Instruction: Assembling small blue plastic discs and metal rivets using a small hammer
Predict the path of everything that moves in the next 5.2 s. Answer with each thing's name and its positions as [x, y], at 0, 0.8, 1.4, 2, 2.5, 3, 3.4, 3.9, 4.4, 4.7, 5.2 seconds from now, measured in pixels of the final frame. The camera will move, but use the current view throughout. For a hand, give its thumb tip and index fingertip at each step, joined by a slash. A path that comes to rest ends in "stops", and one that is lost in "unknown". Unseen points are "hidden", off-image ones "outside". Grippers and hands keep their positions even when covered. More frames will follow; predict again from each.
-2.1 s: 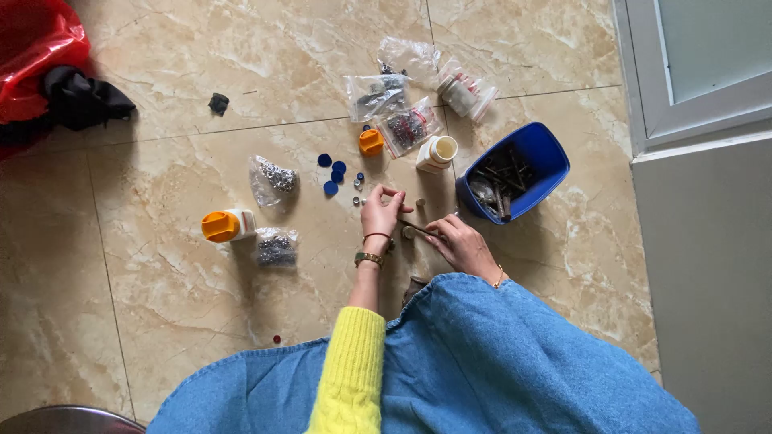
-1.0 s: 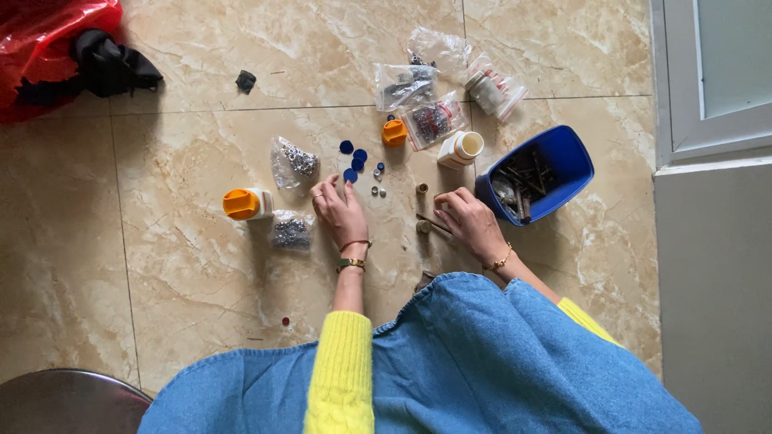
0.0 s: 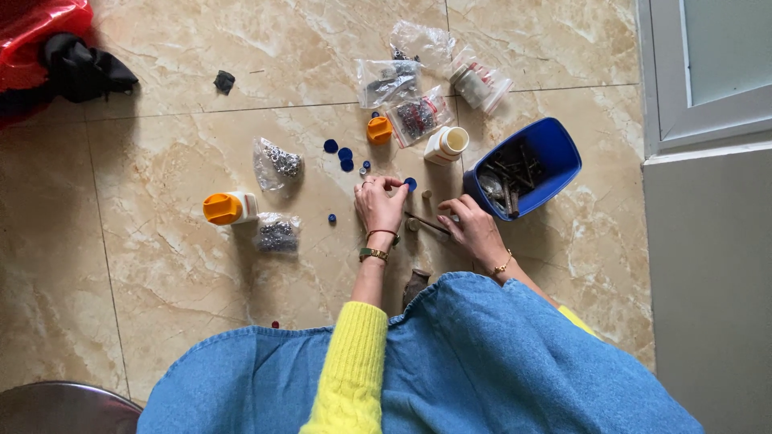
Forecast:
silver metal button cap: [386, 195] [386, 195] [386, 195] [386, 195] [386, 195] [386, 195] [386, 195] [397, 187] [402, 186] stops
left hand: [407, 187]/[400, 188] [405, 186]/[400, 189] [341, 186]/[339, 182] [395, 189]/[390, 188] [413, 188]/[408, 184] [404, 188]/[399, 183] stops
right hand: [441, 219]/[440, 209] [442, 221]/[441, 211] [443, 221]/[441, 211] [438, 220]/[437, 208] [439, 220]/[438, 209] [427, 200]/[423, 188] [425, 194]/[424, 184] [419, 186]/[418, 174] [417, 186]/[417, 175] [411, 188]/[411, 176] [410, 188]/[409, 177]

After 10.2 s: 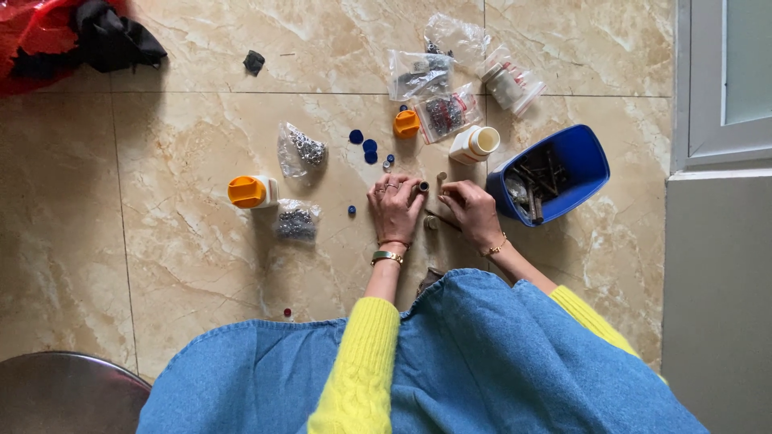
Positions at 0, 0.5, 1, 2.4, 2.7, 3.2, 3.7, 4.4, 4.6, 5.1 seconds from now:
small silver rivet: hidden hidden hidden [379, 163] hidden hidden hidden [421, 182] stops
left hand: [425, 192]/[422, 183] [425, 194]/[423, 182] [390, 180]/[384, 161] [384, 167]/[380, 166] [425, 177]/[421, 176] [424, 180]/[427, 179] [425, 183]/[427, 178] [417, 183]/[418, 176] stops
right hand: [440, 199]/[441, 190] [422, 192]/[423, 186] [438, 201]/[439, 185] [444, 212]/[440, 202] [443, 212]/[440, 202] [443, 213]/[439, 202] [439, 205]/[435, 194] [428, 183]/[423, 174] stops

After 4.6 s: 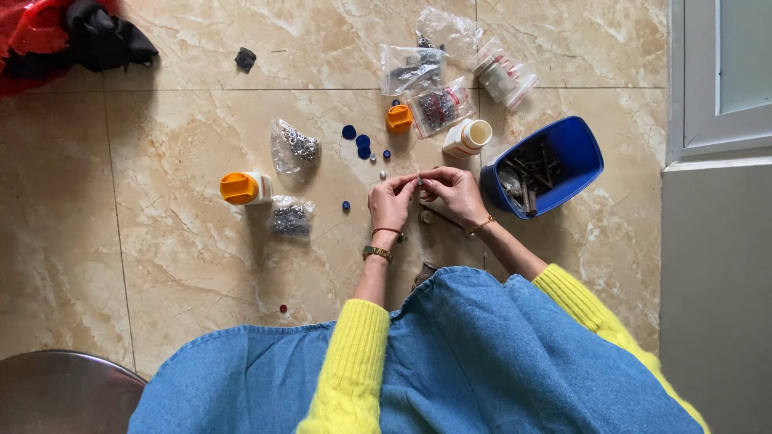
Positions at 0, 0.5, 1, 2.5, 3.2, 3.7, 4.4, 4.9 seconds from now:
hollow brass die tube: hidden hidden [419, 184] [414, 184] [414, 183] [420, 181] [417, 224] hidden
short metal punch: hidden hidden [435, 174] [418, 180] [418, 180] [425, 177] [423, 220] hidden
small hammer: [426, 274] [426, 274] [426, 274] [426, 274] [426, 274] [426, 274] [447, 290] [439, 204]
left hand: [414, 184]/[415, 175] [415, 187]/[416, 177] [419, 191]/[415, 177] [420, 189]/[419, 175] [419, 189]/[419, 174] [421, 185]/[421, 173] [424, 227]/[420, 217] [425, 200]/[422, 189]
right hand: [426, 182]/[421, 173] [425, 184]/[423, 174] [437, 178]/[437, 160] [418, 184]/[418, 179] [423, 179]/[423, 173] [434, 237]/[443, 224] [460, 269]/[464, 258] [440, 227]/[451, 218]

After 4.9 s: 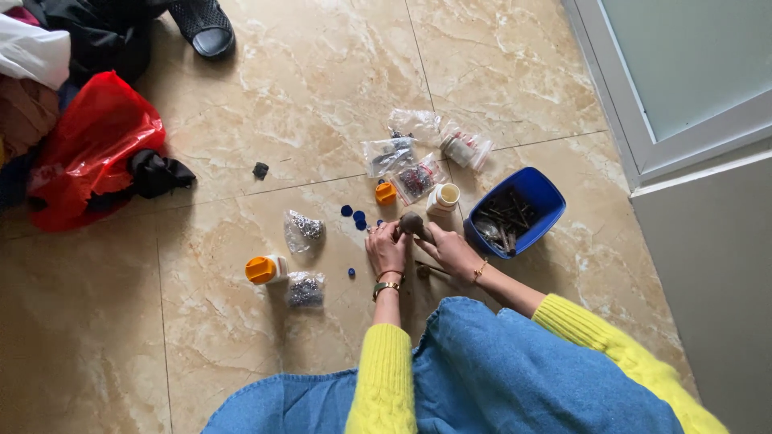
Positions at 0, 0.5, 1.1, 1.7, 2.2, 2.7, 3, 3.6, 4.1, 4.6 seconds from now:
short metal punch: hidden hidden [404, 229] [408, 239] [410, 240] [427, 244] stops
thin metal rod: [435, 269] [435, 269] [435, 269] [435, 269] [435, 269] [419, 265] [420, 259] [403, 234] [415, 247] [425, 266]
small hammer: [413, 225] [411, 216] [424, 240] [425, 336] stops
left hand: [408, 233]/[404, 225] [405, 231]/[403, 224] [408, 233]/[405, 227] [411, 244]/[407, 237] [410, 246]/[407, 238] [403, 236]/[396, 228] [379, 234]/[382, 232] [384, 236]/[388, 236] [395, 236]/[387, 234] [397, 238]/[391, 232]
right hand: [417, 244]/[427, 239] [417, 233]/[427, 232] [427, 262]/[440, 260] [436, 302]/[441, 286] [409, 240]/[409, 230] [430, 267]/[432, 255] [428, 269]/[432, 266] [411, 236]/[416, 240] [423, 252]/[429, 249] [431, 266]/[434, 263]

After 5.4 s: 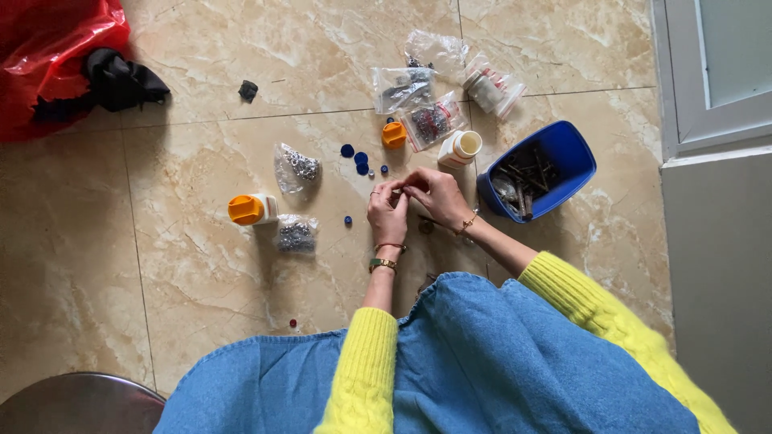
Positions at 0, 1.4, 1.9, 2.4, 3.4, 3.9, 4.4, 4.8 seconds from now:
blue disc: [362, 169] [362, 169] [362, 169] [362, 169] [362, 169] [365, 163] [413, 185] [411, 185]
left hand: [408, 192]/[405, 183] [405, 191]/[402, 186] [403, 190]/[401, 188] [339, 216]/[330, 205] [378, 198]/[370, 188] [364, 173]/[352, 165] [404, 192]/[405, 190] [404, 197]/[406, 187]
right hand: [408, 190]/[405, 184] [423, 205]/[411, 186] [415, 211]/[406, 189] [429, 224]/[420, 206] [451, 246]/[449, 239] [464, 243]/[460, 238] [459, 242]/[456, 234] [458, 239]/[454, 231]

